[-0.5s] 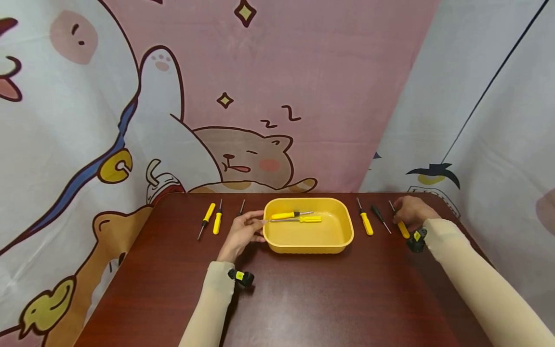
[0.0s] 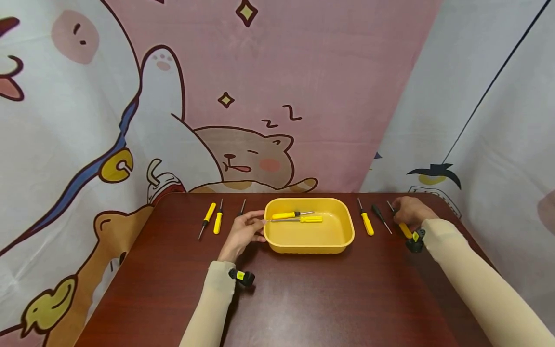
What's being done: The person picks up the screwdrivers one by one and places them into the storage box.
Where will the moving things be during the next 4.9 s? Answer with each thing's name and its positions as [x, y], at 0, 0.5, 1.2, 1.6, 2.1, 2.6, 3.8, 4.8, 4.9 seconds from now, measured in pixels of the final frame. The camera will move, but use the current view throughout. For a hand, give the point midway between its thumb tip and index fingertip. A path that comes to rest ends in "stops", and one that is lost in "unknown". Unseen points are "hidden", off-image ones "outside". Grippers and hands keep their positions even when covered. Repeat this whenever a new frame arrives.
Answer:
yellow-handled screwdriver: [401, 224] [402, 223] [404, 221] [400, 217] [395, 213] [384, 208] [366, 207] [348, 206] [345, 206]
right hand: [403, 216] [403, 215] [404, 211] [400, 206] [394, 202] [382, 200] [363, 198] [345, 199] [343, 200]

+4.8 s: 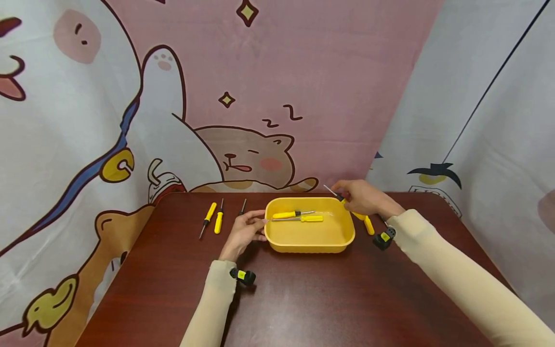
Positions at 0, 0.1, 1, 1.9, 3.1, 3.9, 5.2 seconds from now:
yellow-handled screwdriver: [349, 205] [346, 205] [322, 206] [306, 217] [298, 223] stops
right hand: [346, 199] [344, 199] [323, 206] [306, 217] [298, 224] [297, 224] [298, 215]

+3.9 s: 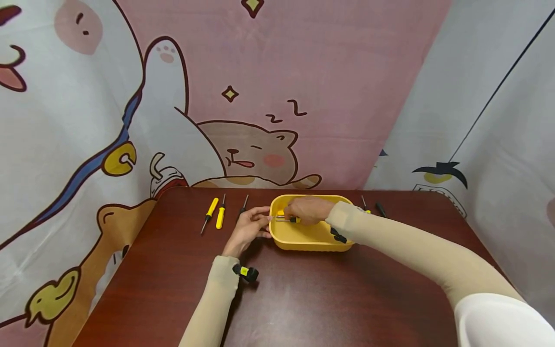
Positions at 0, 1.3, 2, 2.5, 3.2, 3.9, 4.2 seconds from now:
right hand: [300, 221] [300, 213] [316, 198] [333, 186] [354, 177] [366, 186] [368, 196]

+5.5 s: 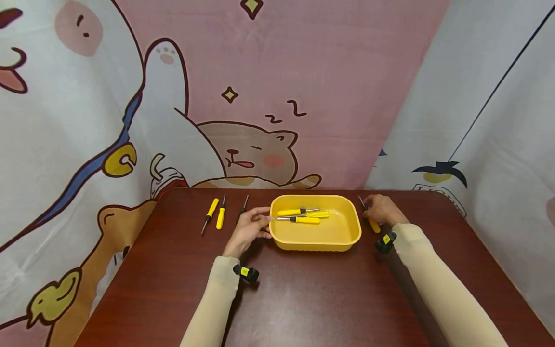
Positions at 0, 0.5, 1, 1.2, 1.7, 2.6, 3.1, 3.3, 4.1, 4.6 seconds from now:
yellow-handled screwdriver: [371, 219] [370, 218] [370, 215] [370, 214] [368, 207] [358, 198] [350, 197] [347, 198] [327, 202] [318, 209]
right hand: [371, 211] [371, 209] [371, 205] [370, 203] [367, 195] [356, 188] [347, 190] [344, 191] [327, 202] [318, 208]

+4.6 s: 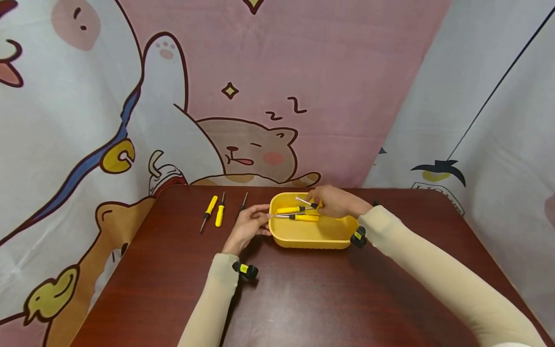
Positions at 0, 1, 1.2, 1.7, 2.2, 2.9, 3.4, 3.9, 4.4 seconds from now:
yellow-handled screwdriver: [318, 207] [305, 217] [303, 218] [296, 216] [294, 216] [294, 216] [298, 216] stops
right hand: [318, 206] [305, 219] [303, 221] [302, 222] [299, 223] [300, 224] [296, 220] [298, 211] [304, 204]

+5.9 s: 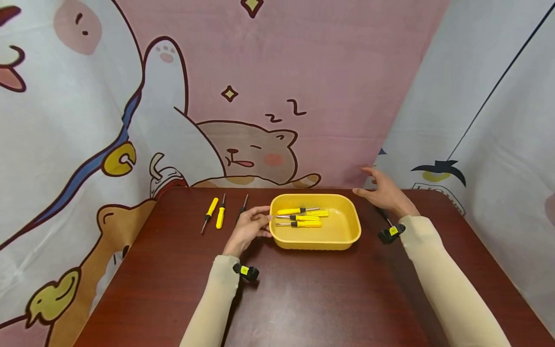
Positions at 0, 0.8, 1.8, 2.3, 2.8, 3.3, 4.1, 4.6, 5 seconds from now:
black-handled screwdriver: [384, 216] [384, 216] [382, 215] [382, 212] [379, 208] [372, 203] [358, 202] [349, 202] [344, 201]
right hand: [365, 178] [382, 196] [387, 208] [384, 205] [380, 202] [372, 197] [360, 197] [352, 199] [347, 200]

